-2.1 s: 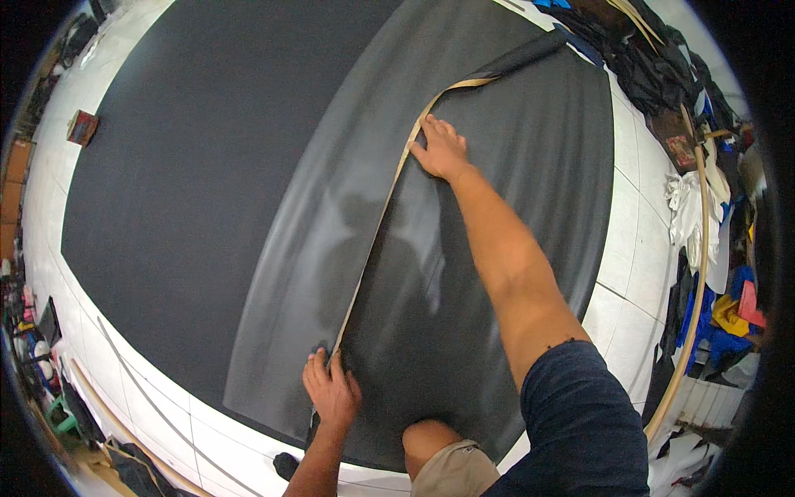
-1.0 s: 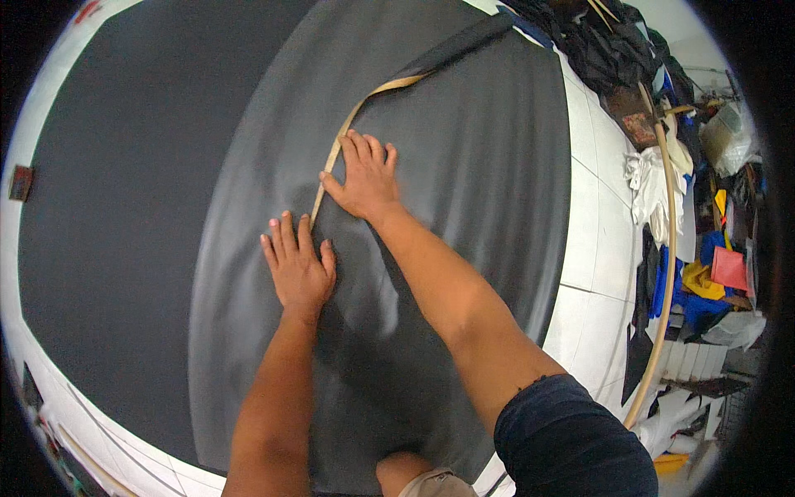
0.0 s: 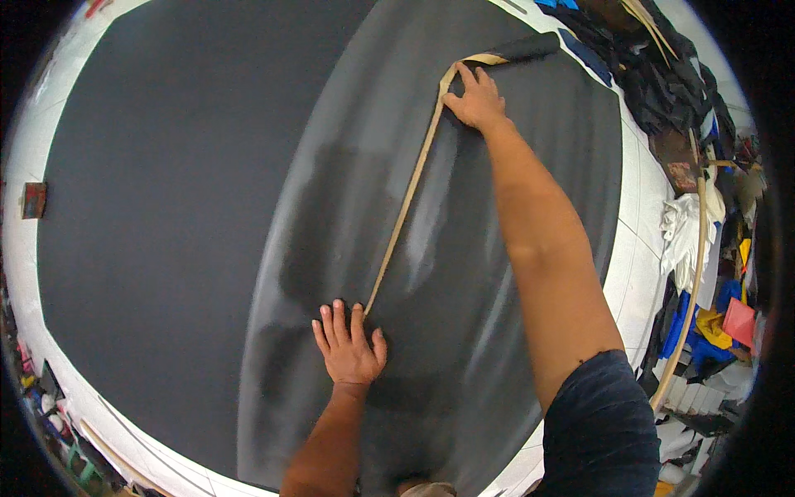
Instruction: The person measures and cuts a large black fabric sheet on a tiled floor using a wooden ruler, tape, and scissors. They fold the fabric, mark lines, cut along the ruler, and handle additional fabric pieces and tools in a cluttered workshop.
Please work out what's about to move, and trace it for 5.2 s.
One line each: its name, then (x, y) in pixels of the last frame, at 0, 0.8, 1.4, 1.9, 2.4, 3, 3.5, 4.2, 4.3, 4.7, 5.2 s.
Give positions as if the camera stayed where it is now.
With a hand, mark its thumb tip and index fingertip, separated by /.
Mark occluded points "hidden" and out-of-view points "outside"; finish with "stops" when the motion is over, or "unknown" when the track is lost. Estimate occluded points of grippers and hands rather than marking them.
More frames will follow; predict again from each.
glossy black folded fabric sheet: (429, 236) (434, 233) (434, 232) (435, 244) (435, 244) (407, 326) (407, 330) (415, 348) (417, 350) (420, 367) (421, 371)
long clear and tan tape strip: (404, 214) (404, 214) (404, 214) (404, 214) (404, 214) (404, 214) (363, 364) (391, 433) (391, 439) (387, 439) (393, 432)
left hand: (375, 331)/(355, 307) (375, 338)/(355, 314) (374, 337)/(353, 312) (370, 333)/(350, 309) (370, 327)/(353, 303) (348, 395)/(330, 362) (329, 457)/(317, 441) outside outside outside outside
right hand: (445, 97)/(461, 65) (443, 80)/(460, 54) (443, 82)/(456, 59) (400, 225)/(415, 189) (393, 337)/(407, 311) (384, 365)/(397, 341) (357, 466)/(357, 451) (338, 493)/(343, 488) (338, 493)/(342, 487) outside outside

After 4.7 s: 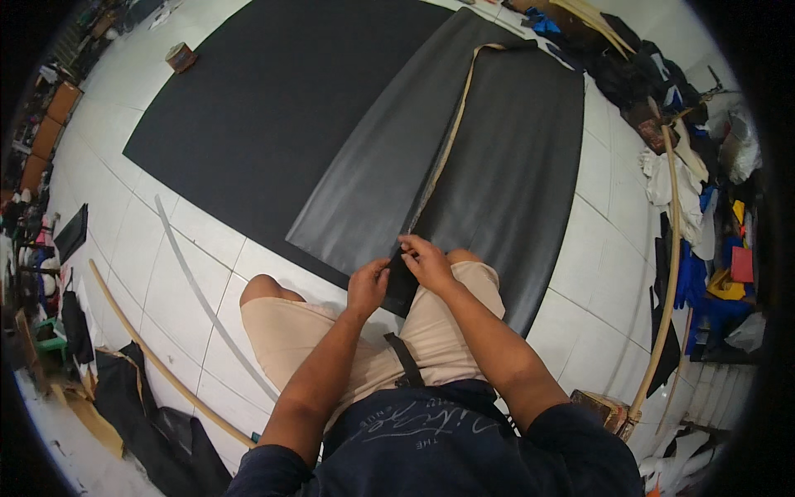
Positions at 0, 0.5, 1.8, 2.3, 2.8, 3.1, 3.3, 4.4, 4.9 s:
glossy black folded fabric sheet: (466, 162) (466, 160) (495, 134) (495, 134) (495, 134) (495, 134) (495, 134) (495, 134) (483, 150)
long clear and tan tape strip: (451, 139) (454, 135) (492, 152) (519, 125) (553, 82) (585, 21) (598, 13) (679, 89) (721, 173)
left hand: (386, 271)/(387, 261) (395, 275)/(402, 261) (465, 195)/(446, 200) (553, 81)/(550, 82) (608, 13)/(603, 16) unknown
right hand: (405, 254)/(405, 240) (416, 246)/(414, 243) (562, 29)/(560, 34) outside/(597, 2) unknown

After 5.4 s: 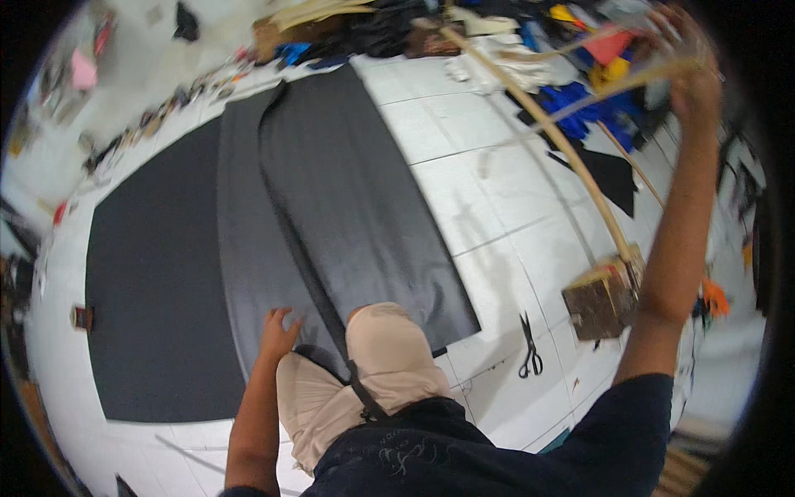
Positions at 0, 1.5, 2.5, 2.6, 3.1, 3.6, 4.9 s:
glossy black folded fabric sheet: (335, 217) (335, 217) (335, 217) (335, 217) (326, 293) (316, 300) (306, 307)
long clear and tan tape strip: (609, 87) (358, 325) (293, 464) (300, 465) (311, 458) (304, 461) (312, 469)
left hand: (298, 323)/(288, 310) (217, 304)/(243, 266) (277, 495)/(278, 494) outside (362, 359)/(374, 339) (341, 373)/(343, 359) (302, 381)/(300, 377)

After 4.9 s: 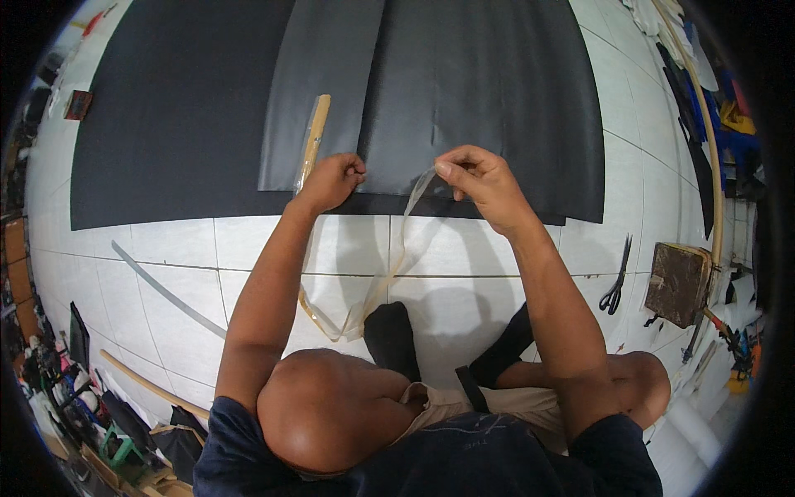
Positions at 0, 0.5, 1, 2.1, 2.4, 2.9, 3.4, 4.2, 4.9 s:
glossy black folded fabric sheet: (429, 68) (437, 67) (469, 59) (495, 58) (476, 68) (449, 55) (437, 57) stops
long clear and tan tape strip: (338, 333) (339, 324) (340, 320) (335, 323) (344, 323) (344, 330) (342, 329) (345, 322) (335, 306)
left hand: (361, 178)/(360, 172) (363, 183)/(359, 171) (352, 179)/(353, 164) (349, 171)/(352, 180) (349, 171)/(353, 181) (362, 168)/(361, 183) (365, 164)/(361, 182) (355, 177)/(344, 195) (322, 178)/(312, 178)
right hand: (440, 166)/(436, 164) (386, 118)/(386, 123) (437, 160)/(436, 167) (590, 197)/(583, 211) (590, 200)/(591, 209) (593, 199)/(604, 208) (403, 143)/(414, 124) (394, 172)/(410, 167) (384, 168)/(393, 162)

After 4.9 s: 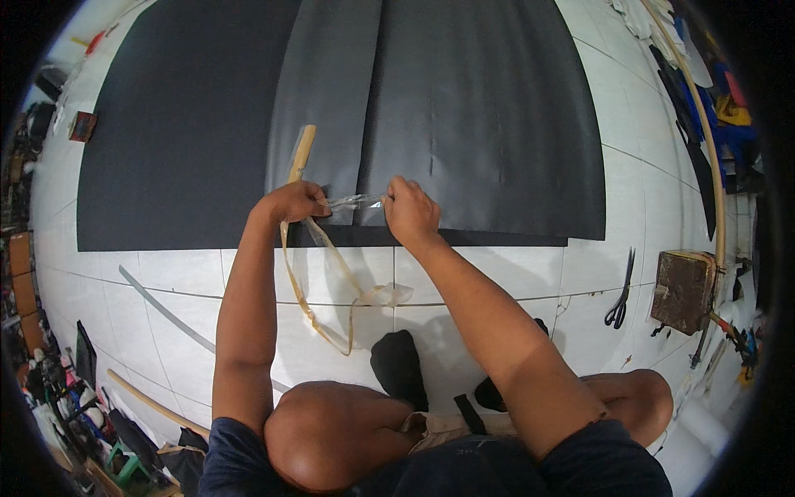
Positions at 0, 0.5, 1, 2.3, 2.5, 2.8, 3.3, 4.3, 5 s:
glossy black folded fabric sheet: (432, 87) (432, 87) (432, 87) (467, 102) (455, 92) (444, 88) (438, 87) (435, 79) (435, 79)
long clear and tan tape strip: (342, 335) (331, 328) (315, 322) (327, 335) (325, 338) (325, 339) (325, 341) (323, 336) (327, 331)
left hand: (326, 210)/(315, 211) (311, 208)/(305, 209) (307, 210)/(297, 210) (350, 210)/(344, 200) (356, 205)/(350, 198) (354, 206)/(346, 200) (354, 204)/(345, 197) (356, 204)/(345, 199) (321, 214)/(315, 214)
right hand: (386, 199)/(395, 193) (379, 212)/(374, 200) (356, 235)/(357, 202) (596, 220)/(594, 228) (596, 224)/(598, 235) (594, 221)/(598, 233) (594, 222)/(597, 233) (500, 201)/(501, 191) (374, 230)/(364, 205)

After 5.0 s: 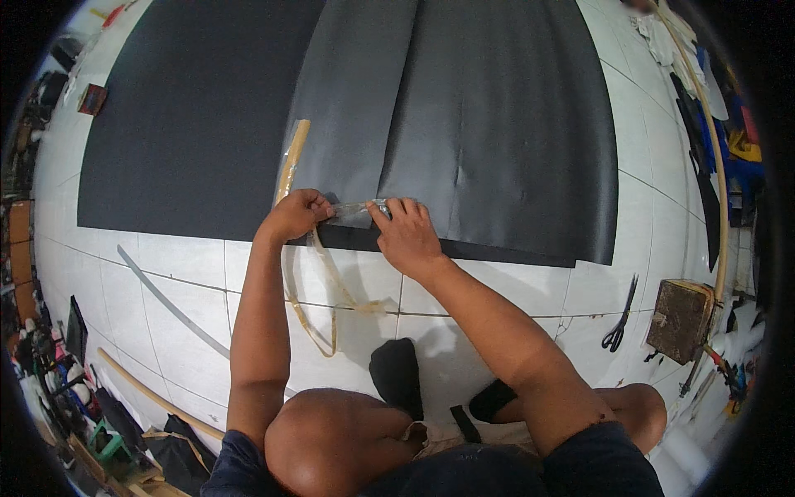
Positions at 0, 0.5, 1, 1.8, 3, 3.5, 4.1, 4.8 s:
long clear and tan tape strip: (328, 333) (327, 328) (325, 326) (326, 316) (333, 307) (324, 300) (319, 296) (310, 312)
black scissors: (622, 317) (622, 317) (622, 317) (622, 317) (627, 296) (370, 289) (359, 268) (312, 199)
left hand: (331, 212)/(325, 212) (327, 201)/(314, 203) (321, 207)/(313, 202) (314, 201)/(311, 204) (325, 198)/(321, 205) (321, 198)/(318, 206) (314, 201)/(312, 207) (225, 295)/(225, 291)
right hand: (384, 234)/(376, 207) (359, 239)/(355, 204) (507, 219)/(511, 203) (597, 335)/(603, 338) (604, 287)/(597, 288) (366, 314)/(368, 325) (350, 299)/(366, 302) (328, 237)/(335, 215)

